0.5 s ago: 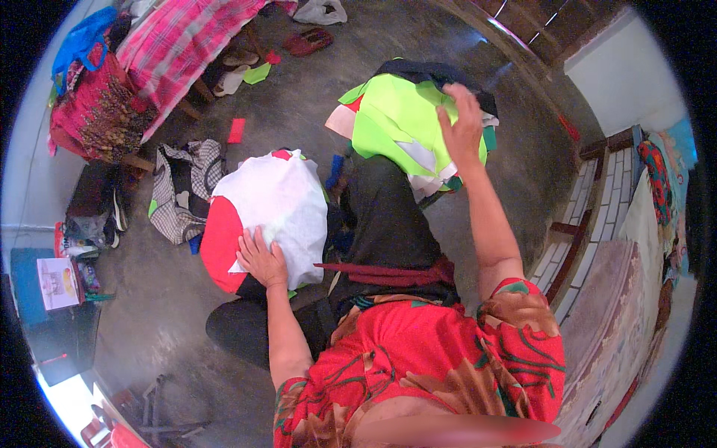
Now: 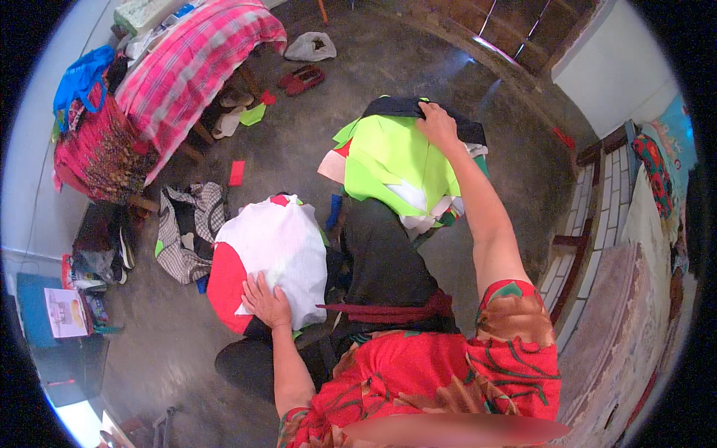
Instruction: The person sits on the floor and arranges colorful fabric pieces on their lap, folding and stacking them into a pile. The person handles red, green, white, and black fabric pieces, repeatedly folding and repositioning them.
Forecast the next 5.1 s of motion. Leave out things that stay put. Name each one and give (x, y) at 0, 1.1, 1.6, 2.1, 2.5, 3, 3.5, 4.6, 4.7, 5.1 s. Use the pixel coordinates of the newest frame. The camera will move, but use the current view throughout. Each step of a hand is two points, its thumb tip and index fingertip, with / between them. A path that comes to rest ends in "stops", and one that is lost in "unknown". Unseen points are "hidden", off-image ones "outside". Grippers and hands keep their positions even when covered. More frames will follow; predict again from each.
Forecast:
black fabric strip: (412, 109) (413, 159) (401, 172) (366, 201) (352, 226) (265, 282) (260, 294) (254, 289) stops
right hand: (419, 121)/(423, 103) (377, 152)/(362, 135) (360, 196)/(348, 184) (329, 225)/(319, 219) (313, 269)/(305, 263) (313, 250)/(307, 245) (309, 243)/(308, 237) (305, 254)/(303, 246) (305, 252)/(299, 241) (306, 248)/(293, 244)

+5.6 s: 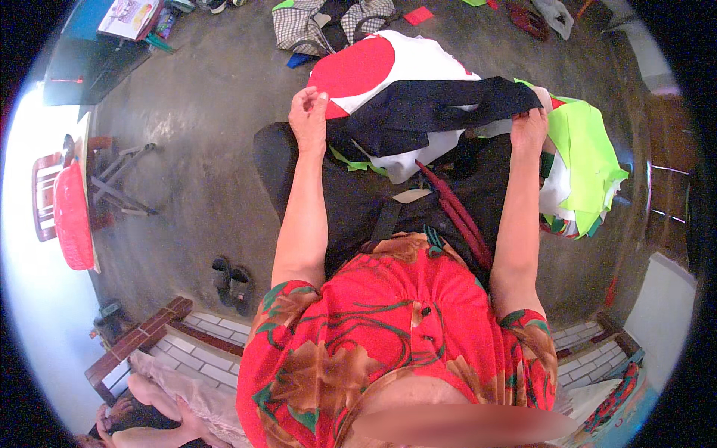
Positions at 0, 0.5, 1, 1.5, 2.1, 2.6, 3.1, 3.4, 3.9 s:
black fabric strip: (431, 104) (439, 103) (438, 94) (431, 94) (422, 70) (379, 78) (389, 75) (395, 73) (389, 70)
left hand: (325, 94)/(316, 90) (380, 141)/(368, 126) (330, 108)/(328, 105) (323, 116)/(324, 100) (304, 101)/(303, 94) (298, 107)/(294, 94) (335, 108)/(334, 95) (334, 107)/(332, 95) (326, 105)/(324, 94)
right hand: (531, 97)/(533, 89) (532, 99)/(536, 91) (539, 106)/(543, 96) (544, 106)/(549, 97) (562, 71)/(568, 58) (508, 84)/(511, 64) (474, 111)/(473, 100) (457, 131)/(458, 120) (471, 110)/(469, 97)

